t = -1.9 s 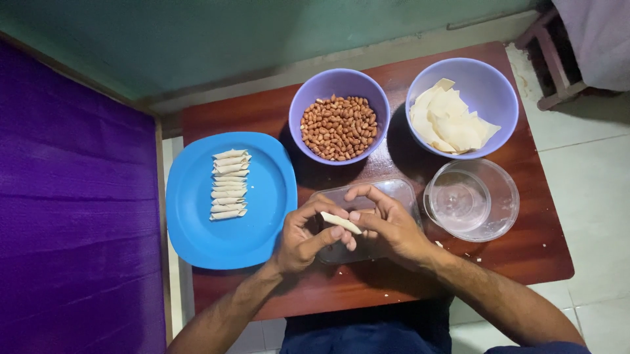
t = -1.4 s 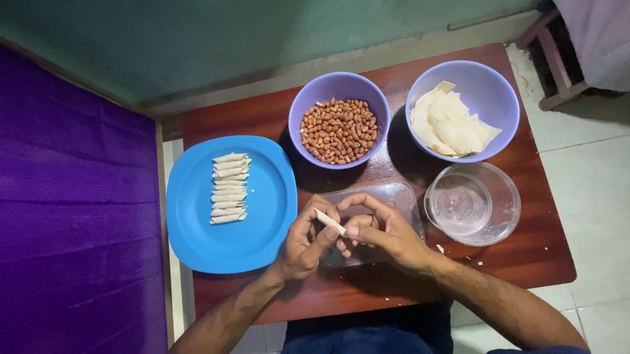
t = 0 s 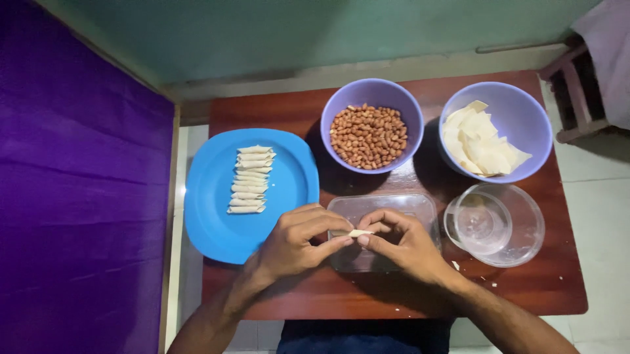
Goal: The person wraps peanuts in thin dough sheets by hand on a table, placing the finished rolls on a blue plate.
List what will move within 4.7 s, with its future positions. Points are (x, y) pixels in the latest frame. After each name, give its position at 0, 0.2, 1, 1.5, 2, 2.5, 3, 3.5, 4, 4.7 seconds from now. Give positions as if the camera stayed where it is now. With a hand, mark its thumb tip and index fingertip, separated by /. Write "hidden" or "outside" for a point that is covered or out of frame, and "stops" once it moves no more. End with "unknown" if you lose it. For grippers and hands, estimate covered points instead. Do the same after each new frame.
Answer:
rolled dough wrap: (358, 233) (337, 248) (246, 225) (247, 217) stops
left hand: (352, 238)/(356, 231) (327, 254)/(329, 248) (232, 230)/(235, 228) (232, 218)/(232, 220) (233, 218)/(228, 212) (236, 218)/(229, 207) (249, 220)/(240, 215) (338, 230)/(333, 229) (373, 227)/(366, 227) (393, 237)/(379, 239)
right hand: (360, 240)/(357, 227) (342, 266)/(338, 249) (267, 228)/(266, 227) (267, 218)/(264, 218) (265, 213)/(268, 215) (269, 213)/(272, 217) (367, 228)/(352, 225) (350, 263)/(345, 255) (373, 241)/(377, 240) (481, 207)/(470, 184)

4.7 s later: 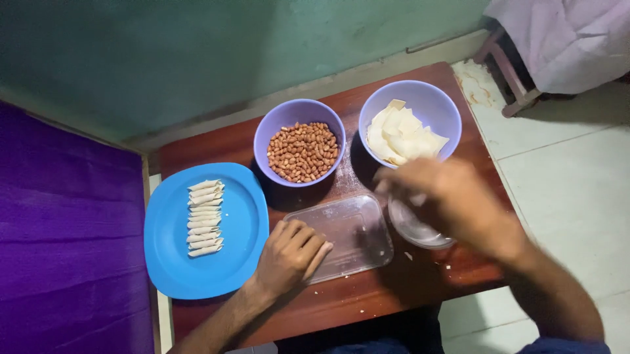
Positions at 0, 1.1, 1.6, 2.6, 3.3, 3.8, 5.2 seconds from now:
small stack of dough sheets: hidden (421, 115) (427, 110) (428, 102) (449, 113) (438, 115) (419, 108)
left hand: (332, 242)/(321, 246) (421, 131)/(433, 86) (416, 114)/(430, 89) (421, 104)/(414, 98) (393, 122)/(399, 119) (428, 106)/(432, 112) (411, 103)/(412, 99)
right hand: (400, 198)/(381, 179) (436, 113)/(425, 99) (442, 108)/(433, 86) (435, 105)/(437, 90) (450, 89)/(442, 81) (439, 92)/(434, 85) (427, 97)/(426, 92)

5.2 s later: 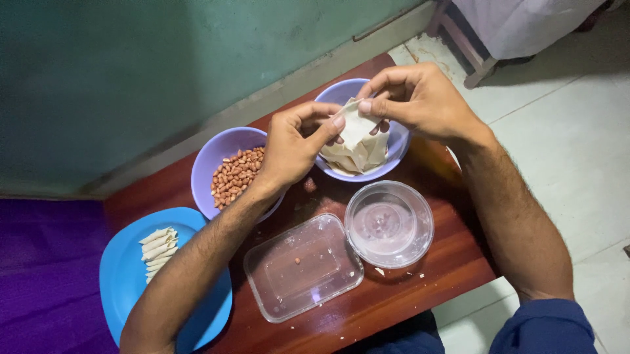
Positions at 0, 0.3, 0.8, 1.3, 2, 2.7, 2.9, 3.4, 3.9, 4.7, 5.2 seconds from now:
small stack of dough sheets: (354, 123) (352, 124) (350, 114) (354, 116) (350, 101) (336, 97) (338, 98) (335, 100) (329, 101) stops
left hand: (344, 120)/(346, 114) (349, 129)/(341, 102) (344, 124)/(342, 110) (343, 121)/(340, 117) (343, 105)/(337, 109) (321, 88)/(314, 95) (322, 88)/(315, 96) (315, 88)/(314, 90) stops
right hand: (359, 112)/(358, 105) (355, 119)/(348, 102) (356, 101)/(352, 92) (354, 122)/(349, 114) (369, 88)/(375, 89) (343, 126)/(339, 118) (361, 107)/(350, 111) (349, 128)/(339, 130) (352, 101)/(354, 87) (349, 116)/(343, 120) (359, 111)/(354, 114)

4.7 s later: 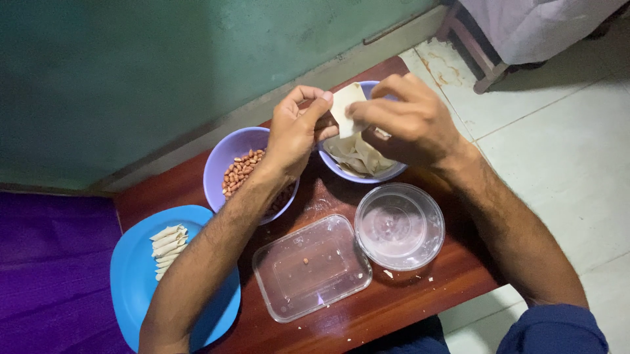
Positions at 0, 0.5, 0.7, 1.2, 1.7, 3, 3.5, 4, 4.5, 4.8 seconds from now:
small stack of dough sheets: (346, 107) (343, 105) (342, 112) (338, 107) (341, 105) (335, 104) (334, 109) (335, 110) (337, 114) (342, 121)
left hand: (329, 96)/(327, 97) (328, 92)/(327, 96) (328, 97)/(324, 103) (324, 95)/(320, 100) (328, 104)/(319, 92) (319, 108)/(307, 91) (317, 112)/(309, 95) (319, 106)/(311, 90) (320, 108)/(314, 96) (329, 106)/(323, 91)
right hand: (362, 117)/(355, 121) (371, 113)/(367, 115) (359, 120)/(352, 125) (371, 100)/(375, 90) (361, 129)/(354, 117) (351, 112)/(353, 120) (347, 114)/(353, 122) (353, 127)/(345, 128) (356, 122)/(346, 123) (363, 102)/(364, 95)

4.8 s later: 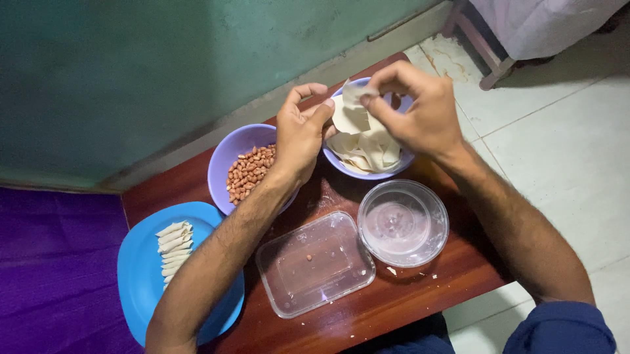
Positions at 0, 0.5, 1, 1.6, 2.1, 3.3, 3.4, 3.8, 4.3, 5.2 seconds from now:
thin square dough sheet: (358, 95) (352, 110) (363, 91) (325, 122) (306, 180) (294, 269) (292, 270) (282, 279) (292, 277) (291, 274)
left hand: (332, 102)/(326, 87) (331, 108)/(327, 94) (362, 139)/(351, 100) (309, 123)/(309, 112) (301, 185)/(285, 152) (314, 313)/(293, 291) (311, 311)/(293, 291) (304, 314)/(288, 300) (315, 314)/(293, 292) (315, 313)/(295, 291)
right hand: (366, 98)/(367, 90) (364, 107)/(364, 96) (370, 94)/(372, 85) (339, 137)/(338, 136) (314, 190)/(301, 165) (321, 262)/(318, 255) (318, 265)/(307, 250) (304, 274)/(303, 269) (310, 298)/(301, 297) (310, 296)/(300, 296)

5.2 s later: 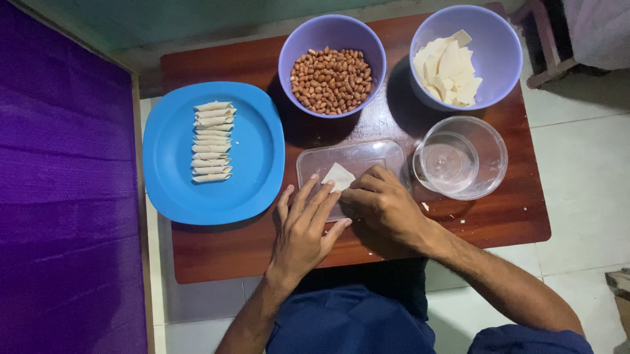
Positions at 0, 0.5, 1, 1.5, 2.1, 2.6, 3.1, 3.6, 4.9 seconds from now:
left hand: (351, 220)/(339, 194) (351, 219)/(338, 195) (349, 216)/(338, 195) (347, 216)/(336, 194) (347, 214)/(337, 196) (350, 215)/(337, 192) (347, 212)/(337, 188) (349, 211)/(340, 191) (344, 190)/(341, 186)
right hand: (351, 203)/(342, 200) (346, 201)/(340, 194) (346, 200)/(340, 193) (349, 197)/(351, 197) (348, 196)/(350, 196) (348, 193)/(345, 189) (342, 190)/(341, 186) (349, 199)/(340, 187) (351, 193)/(344, 183)

